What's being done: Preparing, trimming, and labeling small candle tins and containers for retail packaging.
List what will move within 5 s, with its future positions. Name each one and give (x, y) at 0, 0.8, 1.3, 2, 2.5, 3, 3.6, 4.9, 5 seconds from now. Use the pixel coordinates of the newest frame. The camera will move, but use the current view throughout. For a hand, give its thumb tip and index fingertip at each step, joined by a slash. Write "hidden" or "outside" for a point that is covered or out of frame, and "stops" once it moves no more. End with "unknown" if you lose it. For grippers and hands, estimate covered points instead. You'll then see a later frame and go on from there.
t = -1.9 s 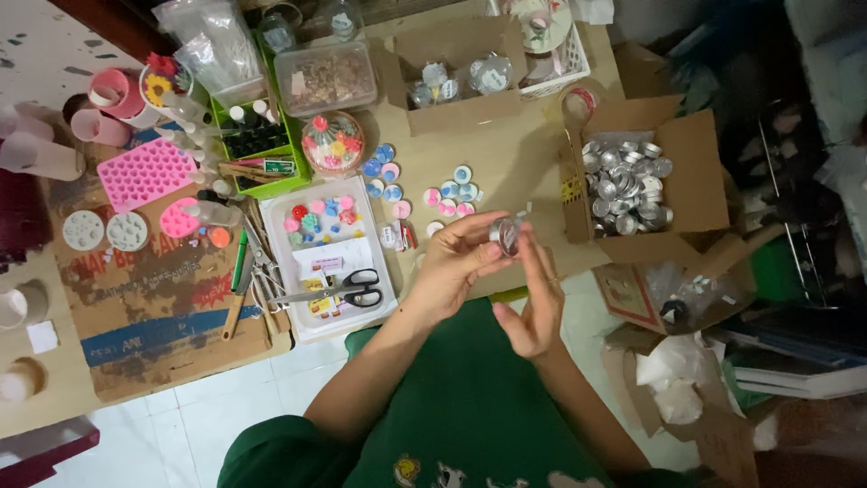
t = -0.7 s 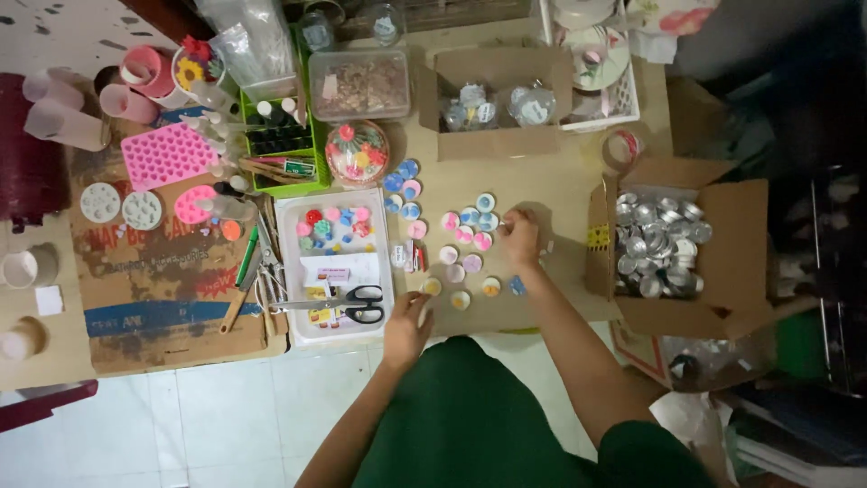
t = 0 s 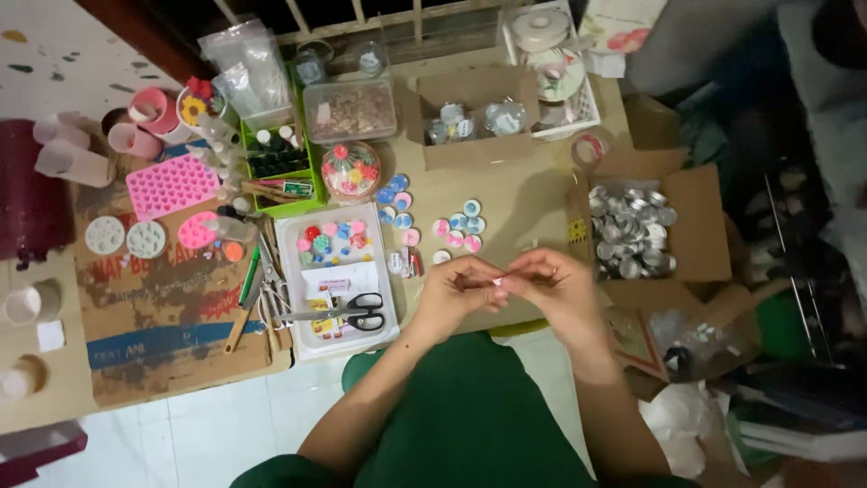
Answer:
small piece of double-sided tape: (499, 282) (498, 317) (496, 321) (499, 333) (498, 333) (498, 335) (500, 338) hidden hidden
left hand: (505, 292)/(500, 274) (501, 321)/(497, 309) (497, 328)/(492, 318) (495, 334)/(491, 324) (494, 334)/(490, 325) (494, 337)/(489, 327) (494, 337)/(493, 329) (463, 295)/(460, 291) (467, 303)/(464, 297)
right hand: (505, 280)/(511, 265) (507, 326)/(510, 319) (508, 334)/(509, 328) (508, 338)/(503, 335) (507, 340)/(505, 337) (508, 343)/(504, 341) (506, 346)/(505, 343) (530, 251)/(532, 249) (500, 283)/(498, 274)

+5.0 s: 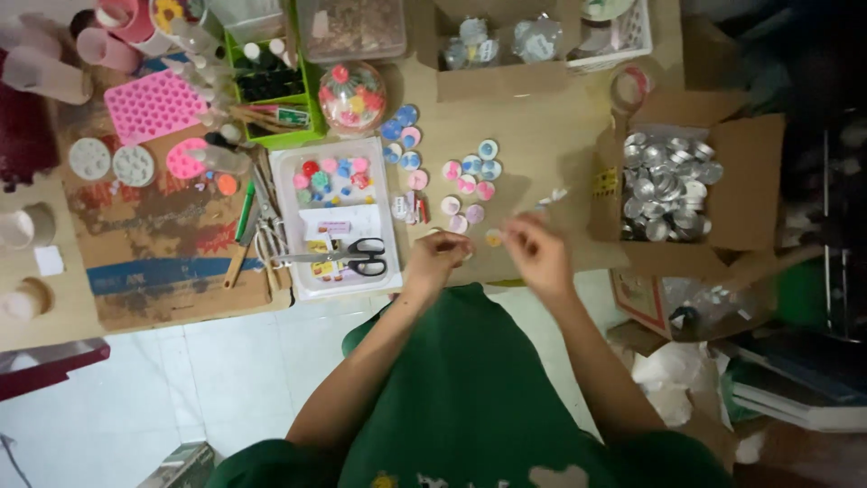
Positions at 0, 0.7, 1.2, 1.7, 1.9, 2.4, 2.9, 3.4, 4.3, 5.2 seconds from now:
yellow flower tealight: hidden (424, 243) (434, 227) (476, 250) (476, 255) (472, 247) (472, 239) (472, 235) (474, 234) (468, 259)
left hand: (470, 252)/(467, 245) (443, 263)/(435, 239) (450, 232)/(442, 220) (455, 252)/(490, 221) (458, 261)/(488, 225) (467, 260)/(483, 214) (467, 254)/(478, 210) (467, 249)/(476, 207) (472, 251)/(478, 207) (484, 287)/(473, 230)
right hand: (507, 233)/(506, 224) (496, 271)/(495, 271) (521, 264)/(525, 258) (486, 268)/(491, 263) (484, 262)/(493, 260) (474, 261)/(481, 250) (438, 293)/(471, 241) (431, 289)/(469, 244) (440, 282)/(468, 242) (439, 296)/(479, 246)

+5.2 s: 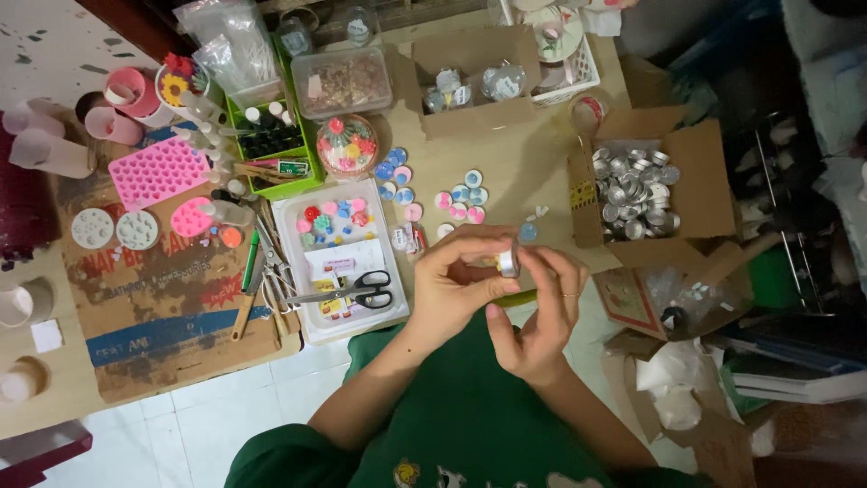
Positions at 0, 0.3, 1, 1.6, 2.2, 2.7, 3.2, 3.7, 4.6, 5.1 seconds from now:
yellow flower tealight: (507, 263) (499, 253) (501, 248) (500, 241) (463, 226) (432, 275) stops
yellow flower tealight: (465, 278) (465, 278) (465, 278) (465, 278) (465, 278) (463, 275) (522, 235) (521, 235) (467, 278) (483, 256)
left hand: (524, 285)/(507, 238) (516, 274)/(498, 233) (518, 268)/(499, 226) (518, 259)/(500, 222) (478, 243)/(461, 208) (438, 288)/(438, 268) (488, 263)/(480, 249) (514, 286)/(501, 257) (381, 248)/(364, 223) (419, 280)/(422, 289)
right hand: (487, 298)/(517, 249) (486, 305)/(508, 249) (483, 302)/(509, 233) (494, 303)/(507, 236) (489, 271)/(494, 220) (460, 287)/(467, 264) (545, 240)/(505, 227) (514, 256)/(518, 217) (461, 283)/(471, 268) (515, 285)/(522, 280)

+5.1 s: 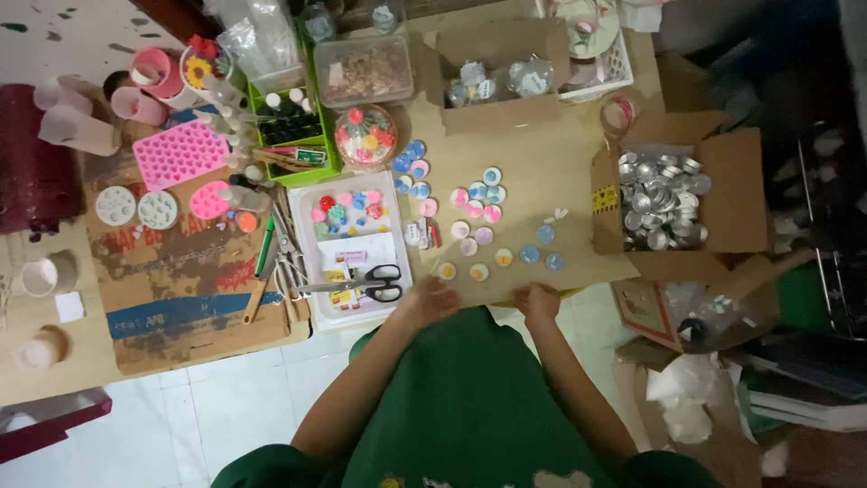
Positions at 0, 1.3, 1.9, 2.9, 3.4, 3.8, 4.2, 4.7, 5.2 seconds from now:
yellow flower tealight: (447, 271) (469, 249) (448, 217) stops
yellow flower tealight: (504, 258) (497, 243) (481, 213) stops
blue tealight: (545, 235) (538, 193) (525, 168) (525, 168) (525, 168) (525, 168) (525, 168) hidden hidden
blue tealight: (530, 253) (523, 214) (514, 187) (514, 187) (514, 187) (514, 187) (514, 187) hidden hidden
blue tealight: (554, 262) (544, 210) (536, 182) (536, 182) (536, 182) (536, 182) (536, 182) hidden hidden
pale pink tealight: (461, 229) (465, 229) (444, 198) stops
pale pink tealight: (469, 247) (481, 234) (464, 206) stops
lilac tealight: (484, 236) (507, 229) (496, 203) stops
clear plastic tub of labels: (383, 18) (383, 18) (383, 18) (383, 18) (383, 18) (383, 18) (383, 18) outside outside
left hand: (433, 274)/(436, 283) (462, 238)/(455, 246) (459, 254)/(454, 258) (449, 261)/(449, 260) (450, 265)/(448, 264) (398, 234)/(410, 238) (309, 159)/(301, 156) (233, 185)/(226, 182) (279, 131)/(272, 118)
right hand: (530, 284)/(538, 279) (532, 227)/(547, 199) (533, 243)/(538, 236) (698, 336)/(676, 316) (848, 283)/outside unknown

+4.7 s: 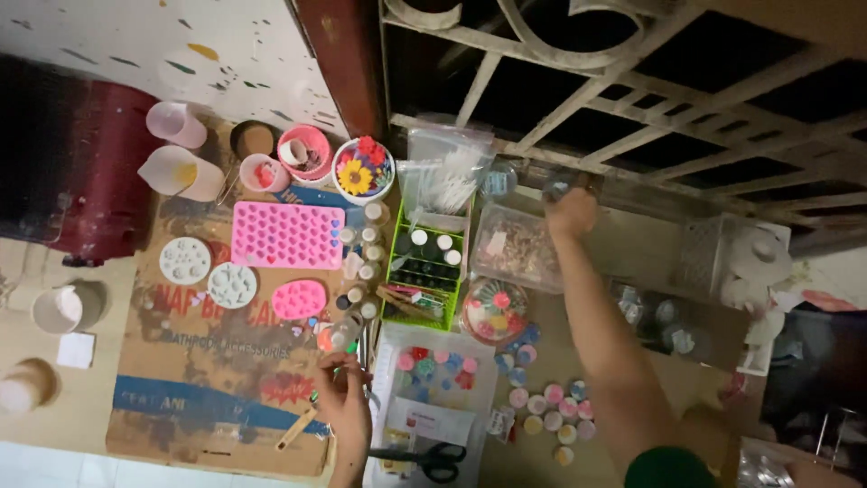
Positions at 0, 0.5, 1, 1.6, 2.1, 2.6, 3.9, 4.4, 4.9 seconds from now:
clear plastic tub of labels: (558, 192) (555, 205) (517, 416) outside outside outside outside outside outside
clear round plastic lid: hidden hidden (515, 364) (586, 398) (630, 425) (630, 425) (630, 425) hidden hidden
white printed label: hidden hidden (514, 423) outside outside outside outside outside outside
left hand: (355, 368)/(348, 358) (444, 351)/(443, 336) (537, 440)/(518, 364) outside outside outside outside outside outside
right hand: (545, 196)/(569, 210) (553, 222)/(550, 212) (535, 478)/(530, 457) outside outside outside outside outside outside

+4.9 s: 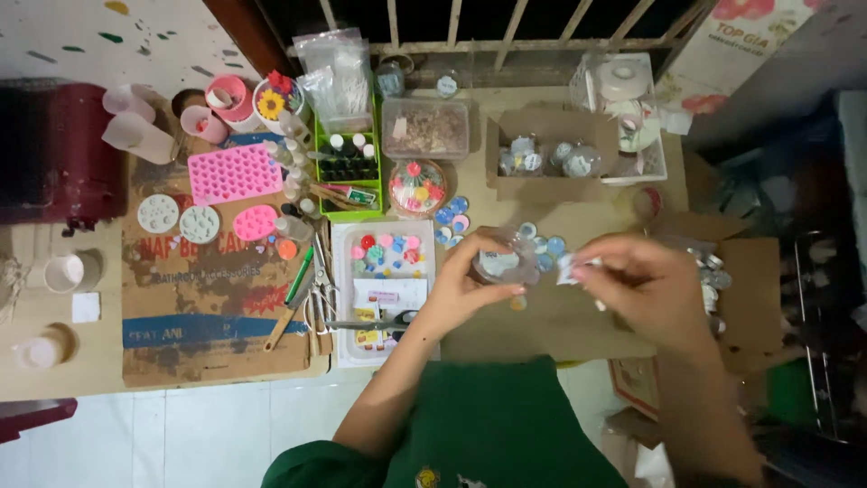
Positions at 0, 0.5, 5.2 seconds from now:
clear plastic tub of labels: (504, 262) (492, 200) hidden
white printed label: (570, 268) (580, 253) hidden
left hand: (528, 294)/(509, 256) (509, 211)/(503, 186) (544, 161)/(541, 134)
right hand: (574, 275)/(578, 256) (579, 254)/(590, 254) (599, 373)/(611, 376)

